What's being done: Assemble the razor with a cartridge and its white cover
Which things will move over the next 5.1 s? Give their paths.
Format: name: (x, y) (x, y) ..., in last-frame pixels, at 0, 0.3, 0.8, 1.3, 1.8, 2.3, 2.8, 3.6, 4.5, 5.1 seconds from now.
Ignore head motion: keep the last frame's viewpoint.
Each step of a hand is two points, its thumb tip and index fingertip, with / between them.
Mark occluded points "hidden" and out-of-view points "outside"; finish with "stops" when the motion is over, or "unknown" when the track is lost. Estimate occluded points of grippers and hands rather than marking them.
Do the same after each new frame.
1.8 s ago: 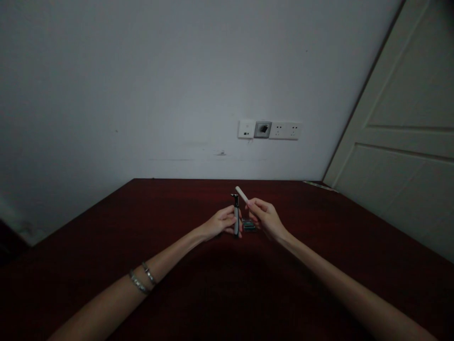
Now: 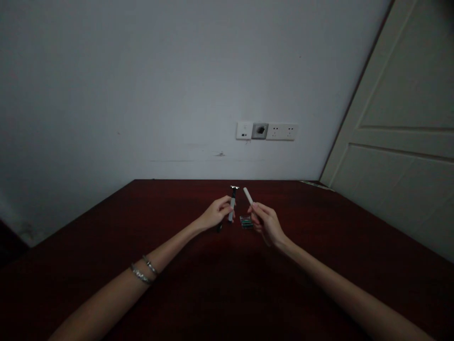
grey and black razor handle: (233, 205) (233, 206) (234, 205) (234, 202) (234, 205) (235, 202) (234, 202) (225, 195) stops
white brush with dark bristles: (256, 211) (253, 206) (253, 212) (251, 213) (254, 205) (253, 207) (254, 211) (261, 210) (250, 244) (251, 242)
left hand: (236, 208)/(235, 208) (236, 211)/(236, 210) (236, 210)/(236, 208) (236, 208)/(236, 206) (236, 211)/(234, 210) (237, 208)/(236, 207) (236, 208)/(235, 207) (229, 198)/(229, 197) (231, 199)/(232, 199) (230, 195)/(232, 196)
right hand: (253, 206)/(250, 214) (250, 203)/(247, 210) (249, 206)/(247, 214) (248, 208)/(243, 214) (250, 201)/(246, 206) (252, 200)/(246, 205) (252, 204)/(247, 211) (258, 207)/(258, 210) (243, 246)/(240, 246) (246, 218)/(242, 218)

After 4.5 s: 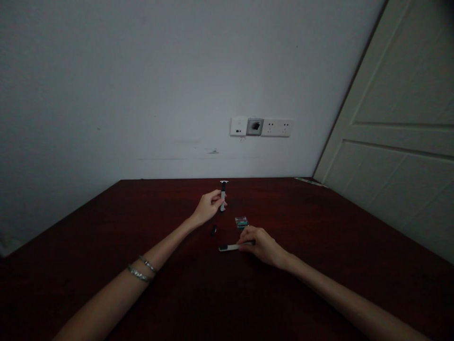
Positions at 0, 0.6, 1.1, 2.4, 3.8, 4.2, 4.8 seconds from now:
green and black razor cartridge: (242, 224) (242, 224) (242, 223) (237, 207) (230, 194) (232, 190) (236, 184)
right hand: (239, 248)/(235, 248) (241, 218)/(237, 218) (244, 221)/(243, 224) (241, 208)/(240, 210) (239, 201)/(230, 198) (240, 193)/(233, 194) (242, 187)/(239, 188)

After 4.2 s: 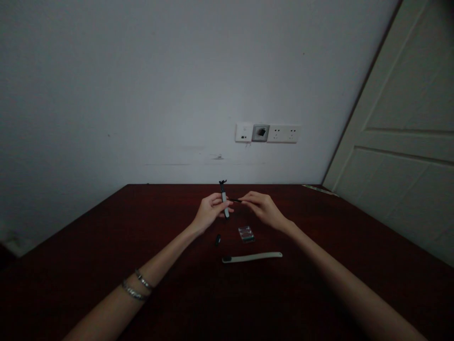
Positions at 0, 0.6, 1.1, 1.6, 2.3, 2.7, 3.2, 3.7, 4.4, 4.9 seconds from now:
grey and black razor handle: (225, 200) (229, 207) (233, 213) stops
left hand: (231, 202)/(228, 199) (234, 214)/(231, 211) (239, 222)/(234, 216) (240, 223)/(235, 215) (241, 221)/(234, 227) (238, 219)/(232, 227) (237, 218)/(233, 225) (236, 218)/(232, 227) (239, 219)/(232, 224) (239, 218)/(234, 223)

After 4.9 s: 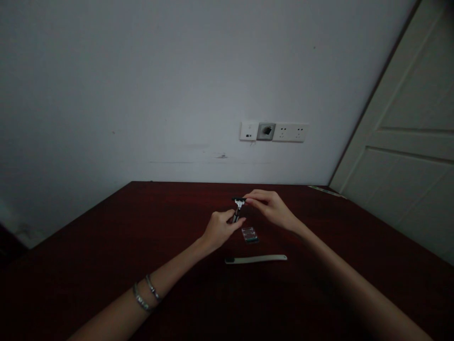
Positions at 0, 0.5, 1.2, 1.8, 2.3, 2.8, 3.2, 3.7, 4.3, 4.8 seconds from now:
grey and black razor handle: (236, 214) (233, 211) (231, 208) stops
green and black razor cartridge: (239, 199) (242, 193) (238, 187) (237, 189) (235, 190) (233, 191) stops
left hand: (243, 219)/(237, 224) (243, 214)/(244, 209) (234, 201)/(236, 219) (232, 200)/(234, 217) (231, 201)/(233, 215) (231, 201)/(234, 216) (232, 202)/(234, 217) (231, 201)/(234, 217) (231, 203)/(233, 218) (230, 205)/(233, 218)
right hand: (248, 201)/(241, 202) (252, 195)/(247, 198) (244, 189)/(241, 193) (244, 190)/(242, 193) (242, 192)/(239, 195) (241, 193)/(237, 195) (241, 193)/(237, 196) (241, 194)/(237, 195) (240, 195)/(237, 199) (240, 196)/(236, 200)

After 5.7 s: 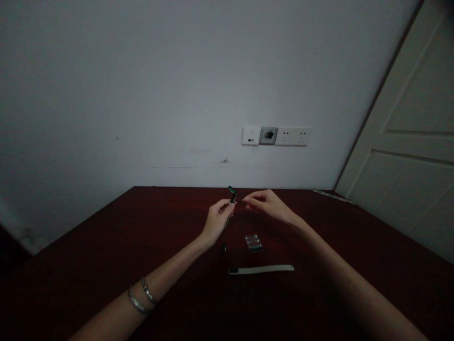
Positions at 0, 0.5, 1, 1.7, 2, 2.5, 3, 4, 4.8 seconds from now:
grey and black razor handle: (229, 210) (227, 214) (228, 218) (236, 238) (235, 240) (234, 241) (238, 250) stops
green and black razor cartridge: (232, 189) (230, 193) (230, 197) (230, 221) (230, 224) (229, 226) (228, 227) hidden hidden
green and black razor cartridge: (225, 248) (225, 248) (225, 248) (225, 248) (225, 248) (225, 248) (225, 248) (240, 213) (250, 218)
left hand: (235, 204)/(237, 205) (235, 207)/(232, 207) (235, 210)/(233, 211) (235, 246)/(233, 249) (225, 237)/(223, 241) (222, 236)/(220, 240) (220, 256)/(225, 239) (237, 212)/(244, 215) (247, 227)/(251, 222)
right hand: (246, 200)/(243, 206) (226, 219)/(230, 226) (227, 222)/(231, 231) (234, 247)/(238, 248) (236, 250)/(239, 254) (236, 251)/(240, 256) (241, 235)/(254, 244) (257, 211)/(252, 212) (255, 218)/(255, 220)

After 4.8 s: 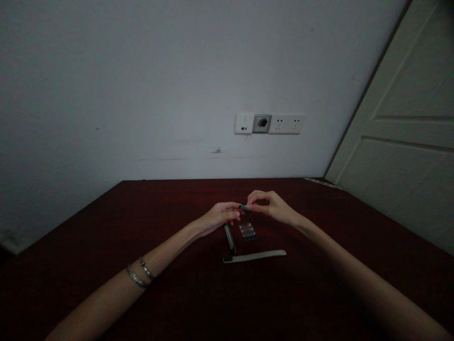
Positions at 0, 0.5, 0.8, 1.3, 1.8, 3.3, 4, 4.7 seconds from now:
grey and black razor handle: (229, 237) (229, 237) (229, 237) (229, 237) (229, 237) (261, 210) (302, 218) (301, 212)
green and black razor cartridge: hidden hidden hidden hidden hidden (253, 197) (294, 205) (298, 205)
green and black razor cartridge: (243, 207) (248, 221) (248, 226) (248, 230) (247, 231) (248, 231) (248, 231) (266, 228)
clear plastic cartridge case: (248, 231) (248, 231) (248, 231) (248, 231) (248, 231) (248, 231) (248, 231) (268, 227)
left hand: (240, 216)/(244, 211) (248, 244)/(246, 222) (247, 242)/(245, 223) (247, 242)/(246, 222) (246, 241)/(245, 223) (227, 204)/(229, 201) (247, 240)/(243, 224) (264, 238)/(258, 224)
right hand: (248, 208)/(249, 210) (252, 220)/(251, 222) (253, 224)/(251, 226) (253, 227)/(250, 230) (251, 228)/(250, 230) (259, 212)/(261, 215) (300, 219)/(303, 221) (277, 244)/(266, 216)

